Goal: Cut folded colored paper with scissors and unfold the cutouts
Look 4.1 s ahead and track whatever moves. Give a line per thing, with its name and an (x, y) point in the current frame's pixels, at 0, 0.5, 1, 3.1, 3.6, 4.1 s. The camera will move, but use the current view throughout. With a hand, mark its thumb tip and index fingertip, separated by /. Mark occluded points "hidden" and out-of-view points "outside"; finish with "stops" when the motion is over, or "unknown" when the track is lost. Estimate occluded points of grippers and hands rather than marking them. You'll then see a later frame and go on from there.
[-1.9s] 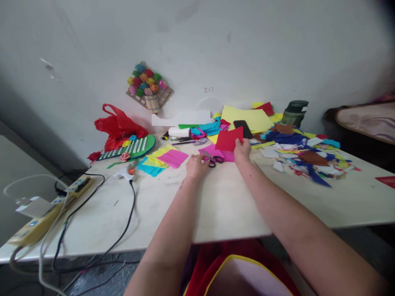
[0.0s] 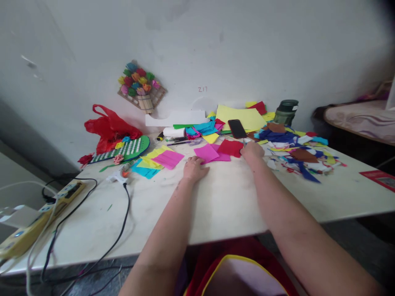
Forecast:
red paper square: (230, 148) (230, 148) (230, 148) (205, 148) (204, 150) (194, 156)
long creased pink paper strip: (210, 153) (207, 153) (199, 150) (201, 158) (202, 159) (215, 155)
left hand: (208, 168)/(204, 161) (208, 168)/(204, 161) (198, 150)/(198, 155) (188, 158)/(182, 147) (192, 155)/(195, 159) (192, 157)/(192, 160)
right hand: (244, 150)/(247, 147) (214, 153)/(221, 152) (205, 154)/(206, 155) (209, 153)/(206, 153) (207, 154)/(203, 153) (199, 163)/(193, 163)

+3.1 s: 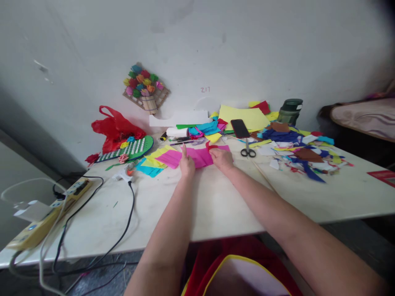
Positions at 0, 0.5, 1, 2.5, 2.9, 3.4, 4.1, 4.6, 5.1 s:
red paper square: (208, 146) (207, 148) (197, 155) (197, 158) (198, 158) (197, 158) (199, 157) stops
long creased pink paper strip: (204, 157) (204, 158) (218, 154) (218, 155) (217, 155) (220, 154) (227, 151) (232, 150) (232, 151)
left hand: (191, 157)/(185, 147) (194, 154)/(197, 158) (195, 156)/(195, 159) (192, 158)/(193, 159) (192, 158)/(193, 159) (192, 158)/(193, 160) (193, 158)/(194, 159) stops
right hand: (212, 152)/(209, 152) (209, 154)/(206, 152) (201, 162)/(196, 162) (239, 148)/(236, 143) (232, 150)/(232, 145) (244, 148)/(243, 141) (215, 157)/(216, 150) (216, 156)/(218, 149) (214, 151)/(212, 147)

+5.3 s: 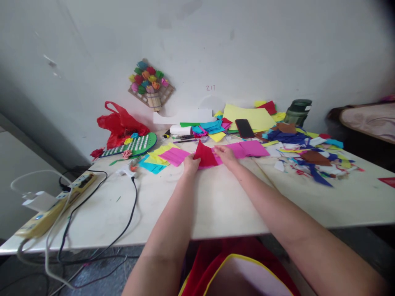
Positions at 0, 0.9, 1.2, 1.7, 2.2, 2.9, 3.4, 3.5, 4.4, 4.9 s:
left hand: (201, 160)/(200, 156) (199, 160)/(199, 149) (199, 160)/(198, 148) (200, 160)/(201, 152) (201, 155)/(199, 155) (201, 153)/(198, 154) (199, 157)/(193, 149) (198, 158)/(188, 148) (195, 153)/(194, 154) (194, 154)/(186, 150)
right hand: (214, 149)/(212, 146) (216, 150)/(216, 147) (215, 150)/(216, 145) (213, 155)/(210, 152) (212, 155)/(210, 151) (212, 157)/(209, 154) stops

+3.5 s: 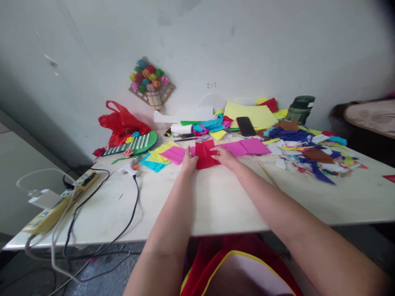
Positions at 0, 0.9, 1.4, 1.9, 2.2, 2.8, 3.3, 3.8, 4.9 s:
left hand: (199, 156)/(189, 146) (196, 151)/(195, 152) (195, 152)/(187, 148) (195, 155)/(189, 152) (196, 156)/(187, 149) (195, 154)/(187, 147) (196, 152)/(195, 154) (192, 152)/(194, 155) (197, 159)/(193, 153)
right hand: (211, 156)/(209, 151) (211, 157)/(207, 150) (211, 158)/(207, 151) (215, 152)/(212, 148) (215, 151)/(211, 145) (203, 163)/(201, 150) (202, 171)/(199, 151) (198, 168)/(192, 157) (199, 164)/(195, 159)

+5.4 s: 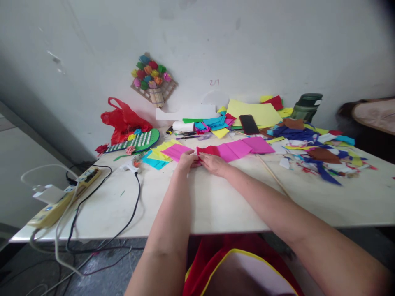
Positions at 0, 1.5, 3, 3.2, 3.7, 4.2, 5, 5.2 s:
red paper square: (207, 154) (207, 154) (205, 154) (205, 154) (204, 152) (201, 151) (199, 154) (199, 156)
left hand: (199, 158)/(194, 151) (199, 158)/(194, 149) (198, 160)/(197, 147) (199, 160)/(198, 146) (198, 160)/(192, 144) (198, 149)/(196, 149) (193, 148)/(193, 151) (192, 149)/(192, 151)
right hand: (200, 162)/(197, 156) (200, 169)/(195, 150) (199, 161)/(196, 153) (200, 161)/(196, 154) (199, 161)/(195, 154) (198, 164)/(193, 153) (203, 155)/(203, 147) (204, 156)/(206, 150)

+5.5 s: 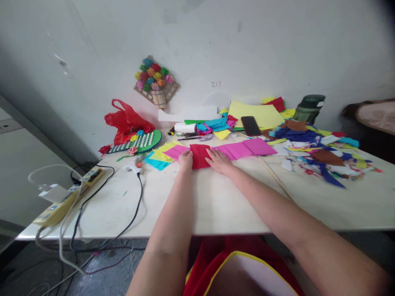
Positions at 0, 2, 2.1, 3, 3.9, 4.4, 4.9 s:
right hand: (205, 158)/(207, 149) (196, 165)/(194, 154) (196, 165)/(193, 154) (197, 164)/(194, 153) (197, 165)/(193, 152) (202, 163)/(200, 154) (213, 157)/(212, 150)

